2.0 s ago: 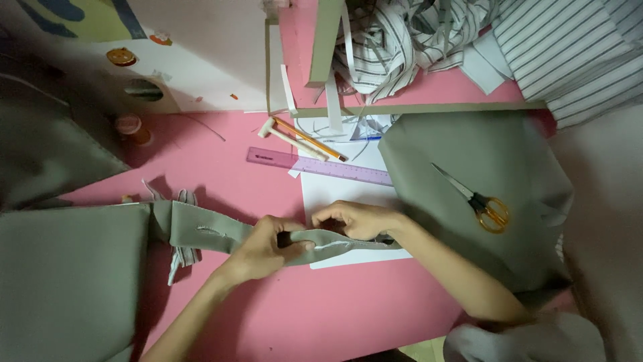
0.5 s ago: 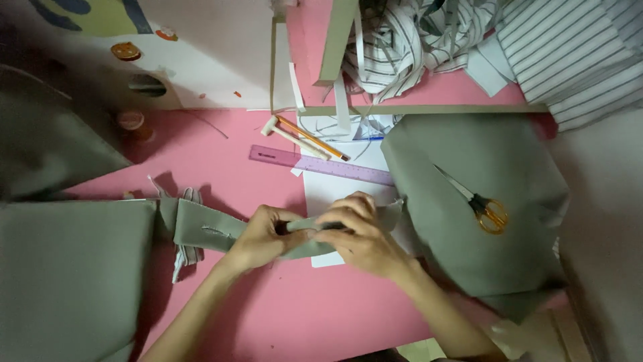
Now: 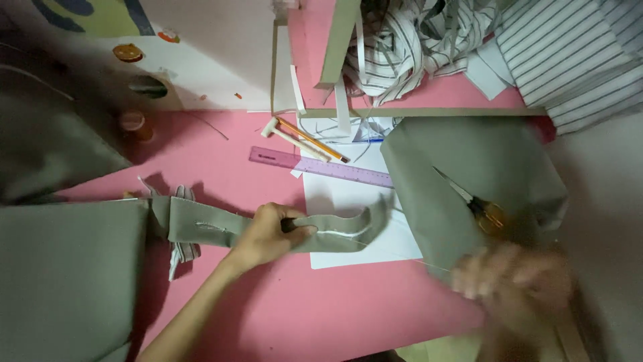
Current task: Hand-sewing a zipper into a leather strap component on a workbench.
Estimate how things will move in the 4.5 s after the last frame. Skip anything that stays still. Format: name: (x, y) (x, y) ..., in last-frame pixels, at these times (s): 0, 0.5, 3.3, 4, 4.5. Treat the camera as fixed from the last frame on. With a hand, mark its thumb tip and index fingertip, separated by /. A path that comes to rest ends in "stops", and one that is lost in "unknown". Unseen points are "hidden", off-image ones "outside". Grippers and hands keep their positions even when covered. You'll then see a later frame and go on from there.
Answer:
gray-green leather strap with zipper: (293, 233) (288, 247) (271, 234) stops
left hand: (310, 229)/(291, 238) (309, 245)/(316, 241) (285, 235)/(270, 242) (282, 234)/(255, 238) (279, 237)/(272, 242)
right hand: (567, 307)/(514, 288) (427, 245)/(425, 244) unknown

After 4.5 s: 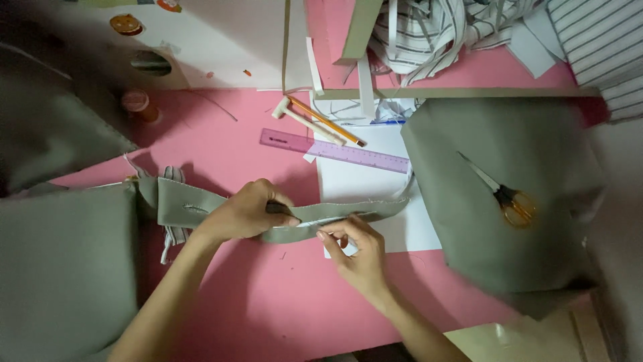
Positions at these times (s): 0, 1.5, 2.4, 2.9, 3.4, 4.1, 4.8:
gray-green leather strap with zipper: (286, 223) (293, 226) (288, 237) (292, 236) (294, 238) (287, 252) (293, 249)
sewing needle with white thread: (318, 230) (314, 228) (317, 240) (319, 229) (321, 217) hidden hidden
left hand: (293, 226)/(285, 232) (299, 235)/(305, 237) (287, 247)/(304, 231) (300, 238)/(309, 232) (305, 235)/(309, 238) (300, 241)/(267, 254) (304, 246)/(285, 255)
right hand: (320, 232)/(320, 231) (322, 235)/(319, 234) (319, 249)/(322, 259) (352, 205)/(356, 201) (323, 208)/(324, 208) (502, 142)/(515, 129) (624, 120)/(619, 120)

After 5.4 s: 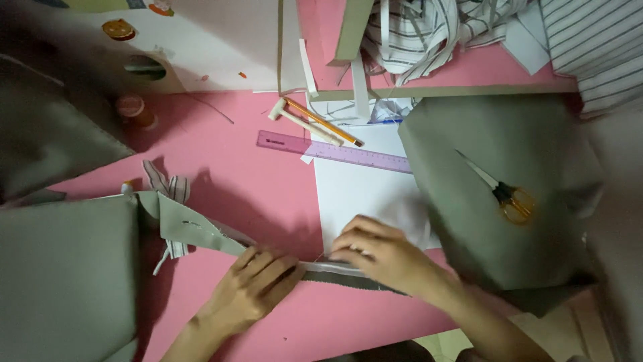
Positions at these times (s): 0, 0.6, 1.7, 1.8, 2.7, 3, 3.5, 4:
gray-green leather strap with zipper: (293, 266) (293, 261) (299, 251) (301, 253) (297, 261) stops
sewing needle with white thread: hidden hidden hidden hidden (337, 242) (323, 246) (323, 253) (323, 257)
left hand: (288, 272)/(299, 267) (284, 272)/(297, 262) (290, 254)/(310, 252) (290, 252)/(311, 248) (299, 268)/(300, 267) (295, 273)/(303, 266) (297, 273)/(303, 269) (302, 269)/(305, 265)
right hand: (337, 255)/(336, 252) (351, 247)/(352, 250) (471, 179)/(468, 187) (418, 193)/(415, 196) (353, 240)/(345, 243) (345, 246)/(339, 245) (355, 241)/(336, 255) (342, 245)/(331, 257)

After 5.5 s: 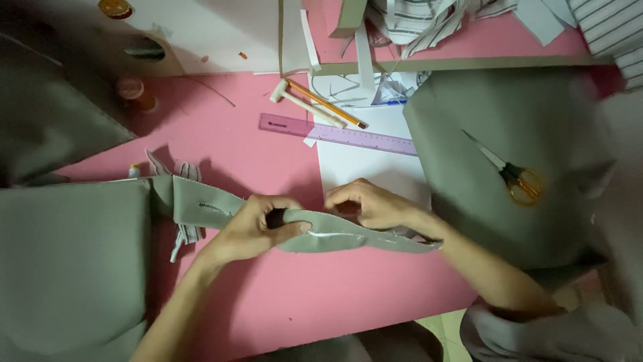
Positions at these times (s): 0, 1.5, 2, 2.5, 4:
gray-green leather strap with zipper: (303, 229) (297, 222) (301, 218) (297, 205) (291, 196)
left hand: (306, 228)/(304, 230) (302, 219)/(299, 225) (311, 215)/(311, 209) (316, 256)/(311, 210) (327, 245)/(303, 197)
right hand: (331, 224)/(328, 224) (577, 187)/(613, 264) unknown

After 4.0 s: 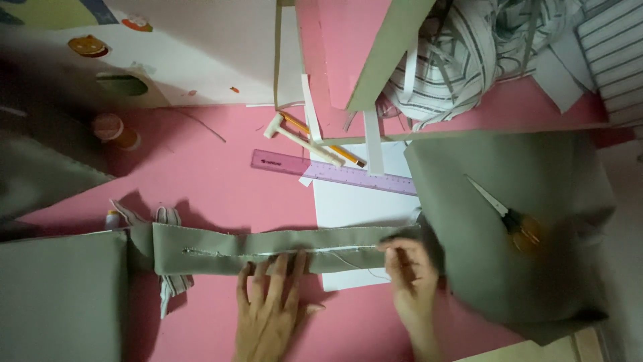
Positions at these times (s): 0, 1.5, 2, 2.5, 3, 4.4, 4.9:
sewing needle with white thread: (376, 247) (386, 245) (316, 254) (310, 252) stops
left hand: (325, 308)/(300, 253) (321, 301)/(301, 253) (311, 295)/(301, 250) (284, 298)/(265, 255) (257, 303)/(226, 256) (229, 303)/(190, 263) (236, 301)/(201, 255)
right hand: (390, 253)/(385, 249) (394, 247)/(396, 251) (327, 263)/(323, 260) (324, 261)/(317, 259) (324, 260)/(318, 262) stops

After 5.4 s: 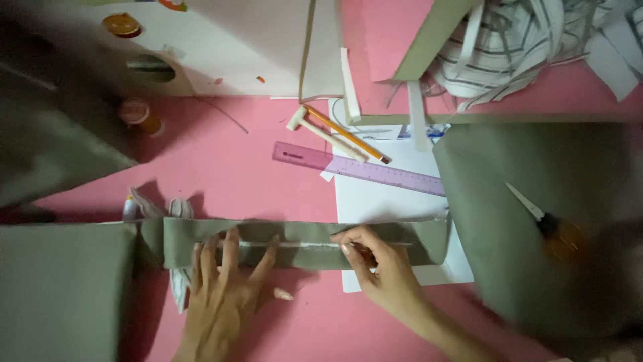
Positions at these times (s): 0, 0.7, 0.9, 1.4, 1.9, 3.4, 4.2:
sewing needle with white thread: (339, 242) (364, 216) (350, 233) (353, 234) (350, 237) (344, 233) (335, 248)
left hand: (278, 287)/(275, 240) (312, 255)/(323, 243) (304, 253)/(313, 240) (313, 245)/(306, 221) (319, 245)/(310, 235) (333, 248)/(327, 239) (315, 238)/(319, 238)
right hand: (348, 248)/(341, 251) (366, 229)/(364, 229) (354, 236)/(352, 238) (356, 236)/(355, 242) (356, 242)/(352, 239) (353, 240)/(349, 238) (352, 253)/(354, 267)

